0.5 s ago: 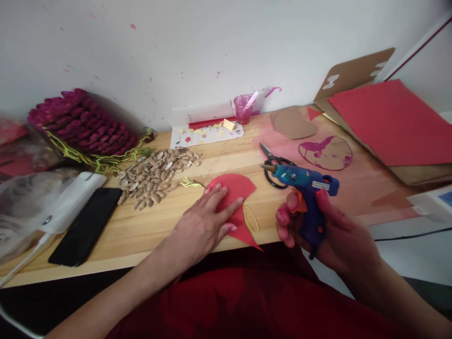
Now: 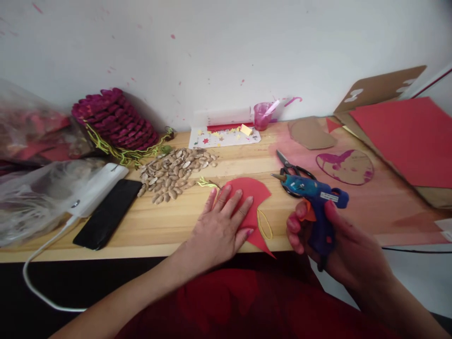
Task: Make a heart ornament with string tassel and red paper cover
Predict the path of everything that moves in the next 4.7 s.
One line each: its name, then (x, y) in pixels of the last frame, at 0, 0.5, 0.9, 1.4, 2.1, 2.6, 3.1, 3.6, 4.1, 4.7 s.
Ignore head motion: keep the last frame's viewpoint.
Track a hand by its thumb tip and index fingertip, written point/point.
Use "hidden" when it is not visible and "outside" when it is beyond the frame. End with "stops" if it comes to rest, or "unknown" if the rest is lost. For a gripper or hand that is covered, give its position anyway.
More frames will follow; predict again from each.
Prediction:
blue hot glue gun: (318, 200) (316, 196) (319, 197) (314, 196) (313, 197) (313, 199) (312, 198) (311, 192) (302, 179) (295, 169)
left hand: (249, 229)/(252, 201) (250, 226)/(251, 201) (255, 233)/(254, 201) (255, 234)/(249, 201) (256, 237)/(246, 199) (257, 236)/(243, 196) (258, 239)/(246, 199) (257, 244)/(256, 202) (248, 229)/(250, 200) (242, 200)/(254, 180)
right hand: (323, 203)/(303, 216) (325, 200)/(304, 211) (328, 201)/(306, 212) (321, 201)/(300, 211) (321, 202)/(299, 210) (320, 203)/(298, 211) (320, 201)/(297, 210) (314, 192)/(295, 201) (298, 178)/(287, 179) (293, 168)/(282, 170)

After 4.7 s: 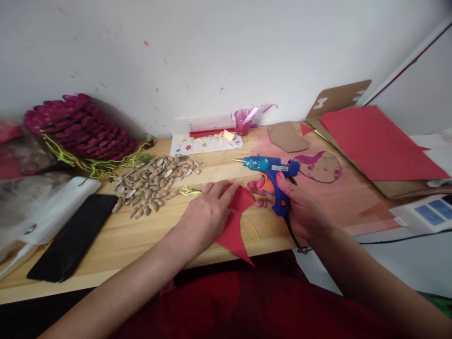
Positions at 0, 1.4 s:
blue hot glue gun: (274, 173) (241, 182)
left hand: (228, 206)/(238, 186) (220, 221)/(228, 211)
right hand: (272, 172)/(263, 174) (236, 191)/(255, 203)

